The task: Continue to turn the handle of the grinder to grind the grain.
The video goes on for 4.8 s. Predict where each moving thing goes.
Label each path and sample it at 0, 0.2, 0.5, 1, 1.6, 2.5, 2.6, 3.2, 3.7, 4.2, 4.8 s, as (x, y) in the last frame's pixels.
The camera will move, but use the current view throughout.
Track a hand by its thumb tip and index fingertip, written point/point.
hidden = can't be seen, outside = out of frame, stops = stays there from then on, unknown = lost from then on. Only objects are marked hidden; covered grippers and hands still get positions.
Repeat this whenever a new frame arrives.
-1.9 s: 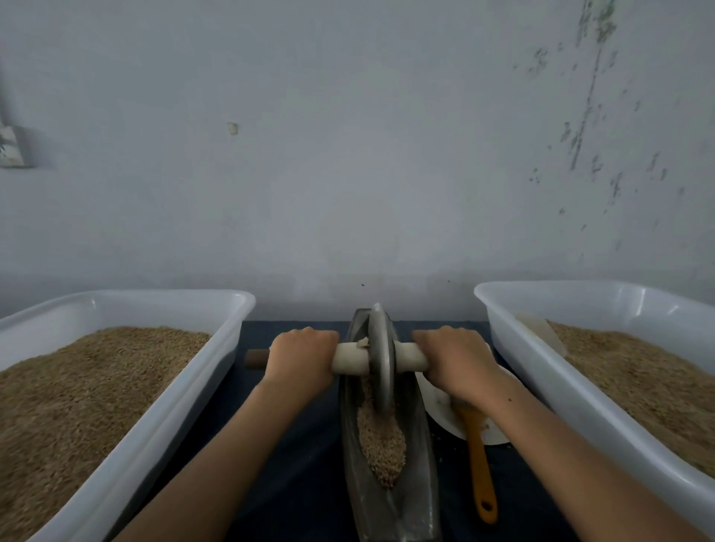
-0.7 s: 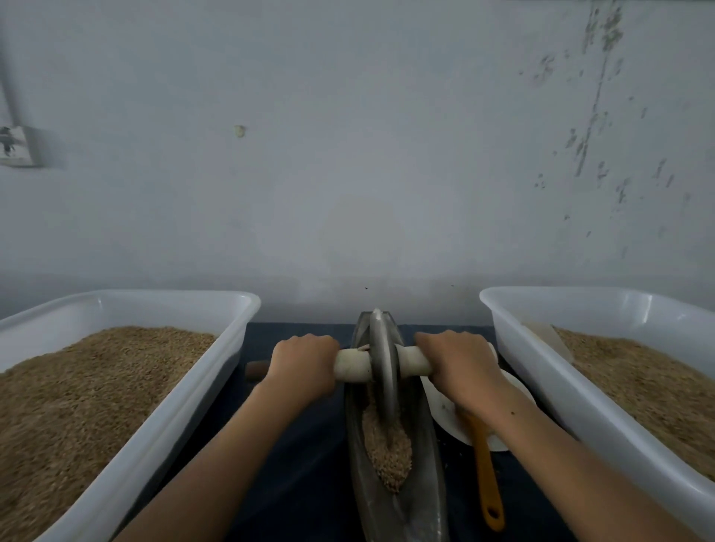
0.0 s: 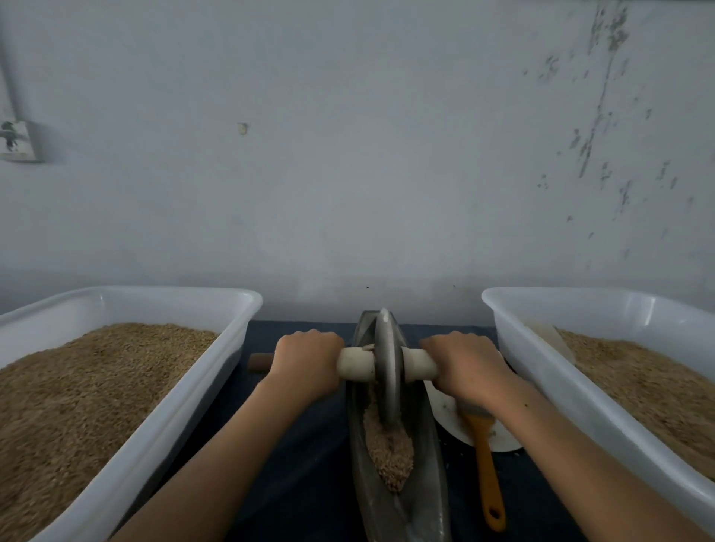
metal grinding wheel with wooden handle: (388, 364) (389, 363) (390, 382) (389, 367) (389, 360) (388, 371) (389, 380) (387, 366) (386, 364) (390, 381) (387, 382)
left hand: (335, 365)/(334, 349) (334, 363)/(335, 346) (326, 406)/(326, 386) (333, 374)/(333, 354) (338, 358)/(337, 343) (332, 382)/(332, 360) (327, 401)/(329, 376) (334, 371)/(337, 352) (335, 373)/(335, 354) (329, 403)/(333, 375) (325, 409)/(327, 392)
right hand: (432, 367)/(424, 361) (429, 365)/(423, 359) (444, 402)/(436, 385) (433, 373)/(423, 361) (425, 357)/(425, 353) (438, 378)/(428, 365) (444, 399)/(433, 381) (435, 375)/(426, 363) (434, 364)/(426, 356) (446, 405)/(438, 386) (445, 400)/(438, 382)

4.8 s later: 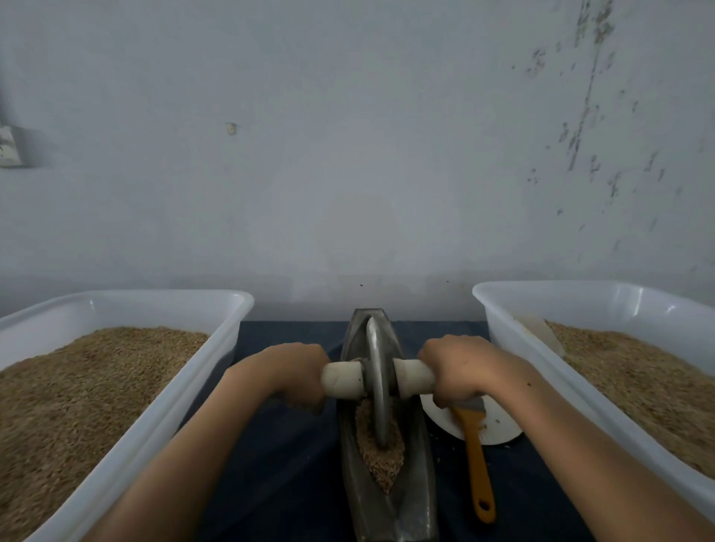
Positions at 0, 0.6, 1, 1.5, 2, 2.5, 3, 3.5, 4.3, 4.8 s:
metal grinding wheel with wooden handle: (379, 379) (377, 367) (377, 361) (377, 376) (377, 363) (379, 357) (379, 370) (379, 377) (380, 380) (379, 368)
left hand: (318, 408)/(319, 390) (323, 380)/(323, 357) (326, 364)/(325, 349) (320, 395)/(325, 372) (326, 368)/(329, 351) (331, 353)/(329, 338) (323, 383)/(325, 363) (321, 398)/(323, 376) (315, 408)/(316, 386) (324, 378)/(324, 359)
right hand: (436, 395)/(429, 377) (428, 372)/(419, 361) (426, 362)/(415, 352) (432, 391)/(426, 377) (427, 370)/(418, 357) (422, 356)/(413, 346) (429, 378)/(420, 366) (433, 393)/(426, 377) (434, 396)/(425, 379) (426, 376)/(417, 362)

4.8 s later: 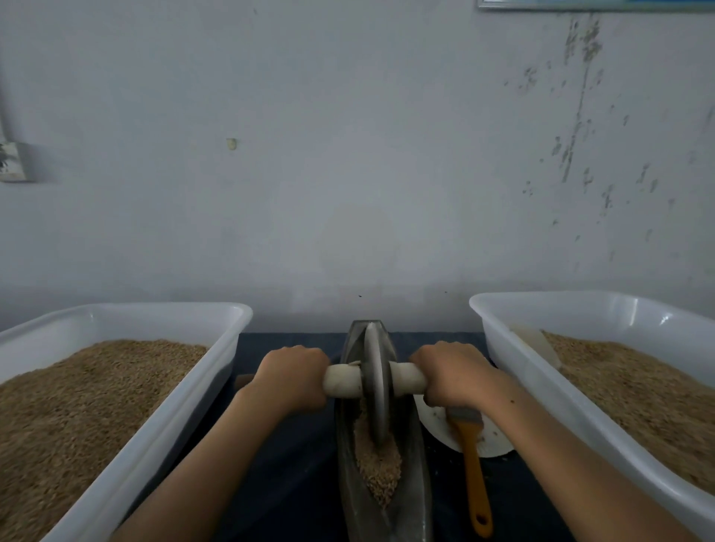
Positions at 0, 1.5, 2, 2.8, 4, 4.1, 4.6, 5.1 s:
left hand: (322, 391)/(322, 371) (315, 418)/(318, 397) (329, 369)/(329, 353) (316, 402)/(318, 383) (318, 373)/(320, 358) (320, 382)/(320, 361) (322, 378)/(322, 360) (312, 417)/(313, 390)
right hand: (424, 388)/(415, 374) (428, 402)/(418, 387) (418, 367)/(412, 360) (424, 390)/(413, 377) (417, 371)/(411, 366) (420, 378)/(411, 369) (421, 373)/(413, 368) (429, 409)/(419, 391)

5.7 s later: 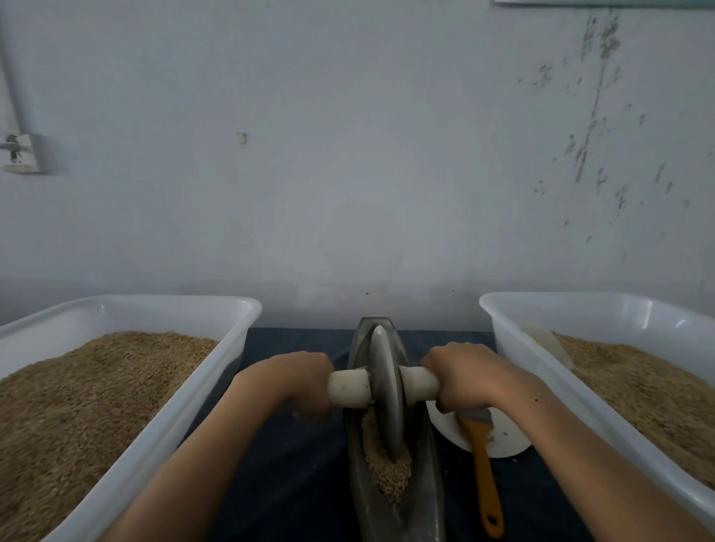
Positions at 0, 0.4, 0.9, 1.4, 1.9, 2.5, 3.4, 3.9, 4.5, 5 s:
metal grinding wheel with wooden handle: (387, 387) (387, 368) (389, 387) (385, 379) (385, 365) (386, 371) (385, 369) (386, 372) (388, 384) (384, 383)
left hand: (320, 417)/(317, 406) (334, 366)/(335, 349) (324, 409)/(326, 378) (329, 396)/(330, 367) (334, 361)/(334, 347) (330, 372)/(330, 354) (333, 368)/(334, 353) (332, 377)/(332, 357) (330, 404)/(331, 384) (329, 404)/(330, 377)
right hand: (439, 397)/(429, 385) (427, 366)/(419, 360) (437, 408)/(426, 389) (434, 387)/(422, 373) (426, 361)/(422, 355) (430, 373)/(422, 367) (428, 371)/(422, 364) (430, 376)/(421, 366) (437, 403)/(429, 388) (436, 395)/(425, 379)

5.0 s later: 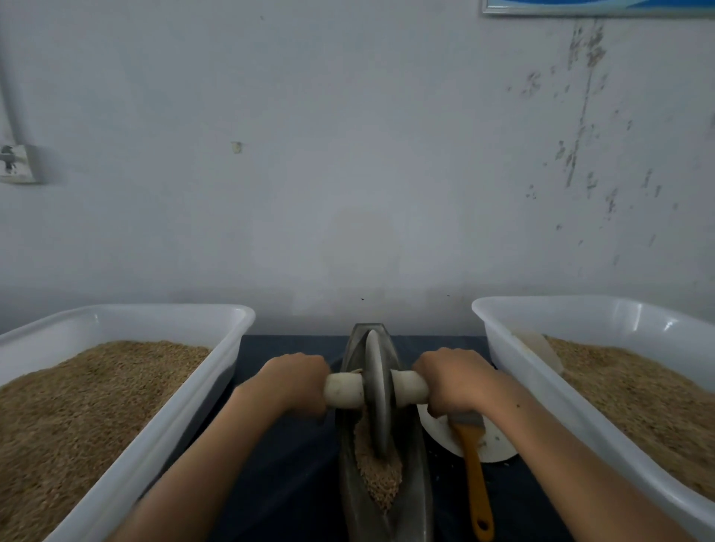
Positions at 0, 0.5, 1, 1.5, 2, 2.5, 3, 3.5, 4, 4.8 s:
metal grinding wheel with wooden handle: (378, 389) (378, 373) (380, 388) (380, 392) (377, 376) (378, 378) (383, 394) (379, 385) (378, 375) (380, 372)
left hand: (323, 411)/(324, 384) (332, 372)/(331, 359) (323, 407)/(322, 383) (320, 418)/(320, 393) (331, 382)/(329, 364) (332, 382)/(332, 364) (321, 415)/(322, 392) (329, 401)/(332, 380) (332, 373)/(331, 358) (335, 371)/(333, 354)
right hand: (429, 400)/(419, 385) (421, 372)/(413, 362) (431, 400)/(422, 387) (433, 407)/(424, 391) (423, 376)/(413, 364) (424, 381)/(415, 373) (433, 417)/(427, 401) (429, 395)/(417, 381) (420, 375)/(410, 364) (420, 370)/(413, 364)

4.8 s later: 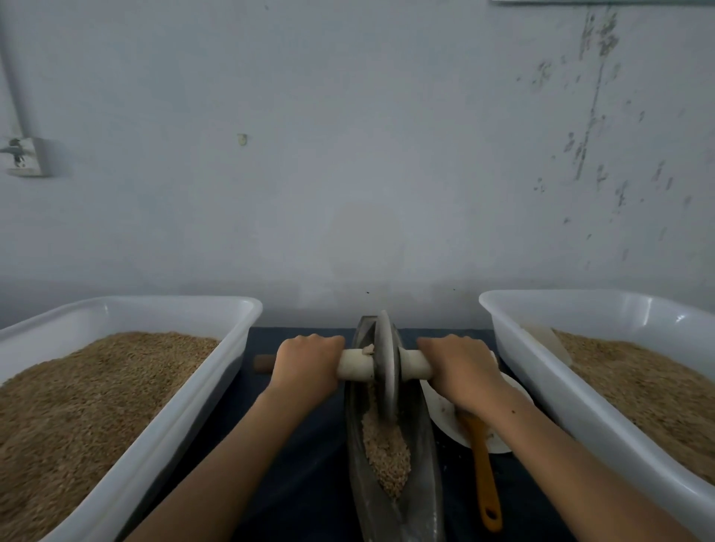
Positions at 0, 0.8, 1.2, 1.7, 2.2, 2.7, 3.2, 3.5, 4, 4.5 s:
metal grinding wheel with wooden handle: (387, 364) (386, 374) (386, 369) (388, 385) (386, 377) (387, 363) (387, 372) (386, 371) (387, 364) (386, 376)
left hand: (342, 363)/(340, 346) (331, 390)/(332, 365) (334, 372)/(332, 355) (324, 412)/(325, 386) (328, 395)/(330, 367) (338, 359)/(337, 346) (334, 379)/(333, 358) (335, 382)/(335, 361) (337, 360)/(337, 347) (330, 392)/(328, 371)
right hand: (427, 362)/(420, 356) (434, 382)/(423, 369) (432, 376)/(424, 364) (441, 404)/(433, 386) (437, 390)/(427, 374) (427, 362)/(421, 354) (430, 378)/(421, 369) (433, 374)/(423, 365) (428, 360)/(422, 358) (433, 383)/(424, 372)

